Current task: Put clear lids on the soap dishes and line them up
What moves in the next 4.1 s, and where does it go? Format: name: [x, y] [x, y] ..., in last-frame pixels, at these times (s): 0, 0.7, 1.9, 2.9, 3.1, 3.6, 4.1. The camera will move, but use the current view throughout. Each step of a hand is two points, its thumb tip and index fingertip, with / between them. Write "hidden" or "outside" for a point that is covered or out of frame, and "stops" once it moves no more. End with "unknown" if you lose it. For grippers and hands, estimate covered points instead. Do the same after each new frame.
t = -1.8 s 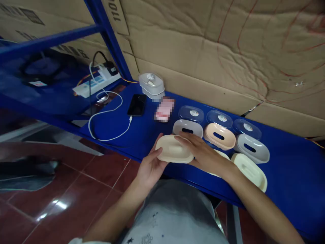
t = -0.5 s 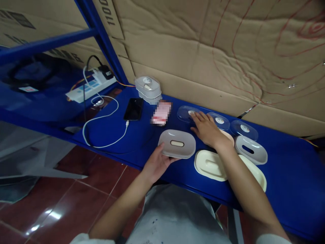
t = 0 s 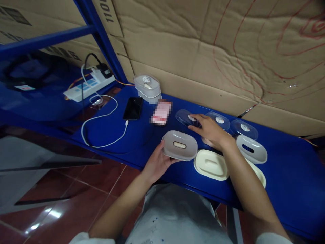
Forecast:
cream soap dish base: [179, 146] [178, 146] [190, 121] hidden hidden hidden hidden
gray slotted soap dish tray: [179, 145] [179, 145] [189, 115] [182, 128] [180, 129] [183, 141] [179, 138]
clear lid with sticker: [187, 119] [180, 142] [189, 111] [182, 125] [181, 127] [185, 139] [180, 138]
left hand: [165, 139]/[175, 137] [161, 138]/[176, 136] [168, 142]/[176, 135] [173, 148]/[174, 137] [173, 149]/[174, 139] [175, 142]/[180, 135] [168, 143]/[175, 133]
right hand: [189, 126]/[189, 116] [187, 159]/[181, 144] [190, 121]/[195, 104] [183, 137]/[191, 117] [183, 141]/[189, 119] [187, 158]/[196, 129] [186, 157]/[194, 128]

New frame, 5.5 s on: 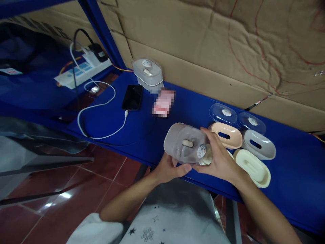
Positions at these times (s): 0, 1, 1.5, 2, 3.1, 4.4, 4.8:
gray slotted soap dish tray: [183, 143] [182, 146] [182, 148] [183, 144] [191, 102] stops
clear lid with sticker: [190, 145] [190, 147] [193, 150] [188, 144] [192, 100] stops
cream soap dish base: [213, 160] [213, 160] [213, 160] [213, 160] [213, 160] [195, 144] [195, 143]
peach slotted soap dish tray: [226, 136] [226, 136] [226, 136] [226, 136] [226, 136] [196, 144] [195, 143]
clear lid with sticker: [223, 113] [223, 113] [223, 113] [223, 113] [223, 113] [225, 113] [217, 130]
left hand: [193, 169]/[193, 150] [182, 168]/[193, 145] [188, 176]/[196, 145] unknown
right hand: [192, 163]/[200, 129] [193, 167]/[200, 129] [195, 169]/[200, 131] [189, 168]/[199, 129] [219, 123]/[218, 103] [220, 124]/[226, 105] [215, 141]/[222, 119]

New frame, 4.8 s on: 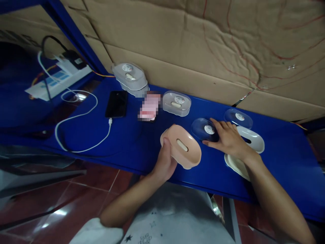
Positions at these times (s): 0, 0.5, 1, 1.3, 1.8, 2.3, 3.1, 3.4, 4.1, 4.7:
peach slotted soap dish tray: [182, 146] [180, 148] [183, 149] [183, 154] [186, 147] [189, 143] [203, 107] stops
clear lid with sticker: [205, 129] [193, 151] [195, 151] [197, 155] [200, 151] [198, 147] [204, 104] stops
cream soap dish base: [238, 166] [238, 166] [238, 166] [238, 166] [238, 166] [238, 166] [238, 166] [238, 166] [211, 139] [200, 136]
gray slotted soap dish tray: [251, 140] [251, 140] [251, 140] [251, 140] [251, 140] [251, 140] [251, 140] [251, 140] [251, 140] [233, 137]
left hand: [164, 136]/[176, 129] [185, 162]/[178, 128] [200, 172]/[184, 131] [201, 185]/[183, 132] [199, 174]/[184, 125] [193, 156]/[182, 132] [195, 153]/[195, 138] [200, 158]/[204, 144] [204, 128]/[207, 131] [194, 121]/[201, 126]
right hand: [203, 141]/[209, 118] [189, 175]/[197, 133] [186, 174]/[195, 135] [188, 181]/[197, 136] [187, 169]/[207, 130] [191, 164]/[215, 130] [203, 116]/[209, 98] [221, 124]/[227, 101] [210, 158]/[215, 137] [230, 149]/[240, 127]

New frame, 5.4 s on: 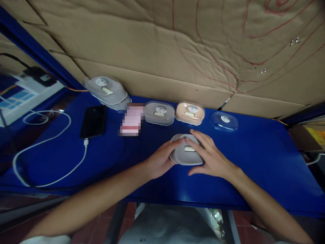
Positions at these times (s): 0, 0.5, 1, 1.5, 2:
gray slotted soap dish tray: [187, 149] [185, 145] [187, 149] [187, 150] [204, 144]
clear lid with sticker: [224, 121] [221, 126] [190, 147] [189, 149] [206, 140]
left hand: [185, 138]/[188, 140] [178, 132]/[182, 134] [177, 128]/[189, 137] [185, 139]/[190, 137] [184, 135]/[183, 130]
right hand: [191, 168]/[189, 135] [217, 135]/[223, 117] [193, 169]/[198, 130] [189, 170]/[197, 133] [209, 155]/[212, 129]

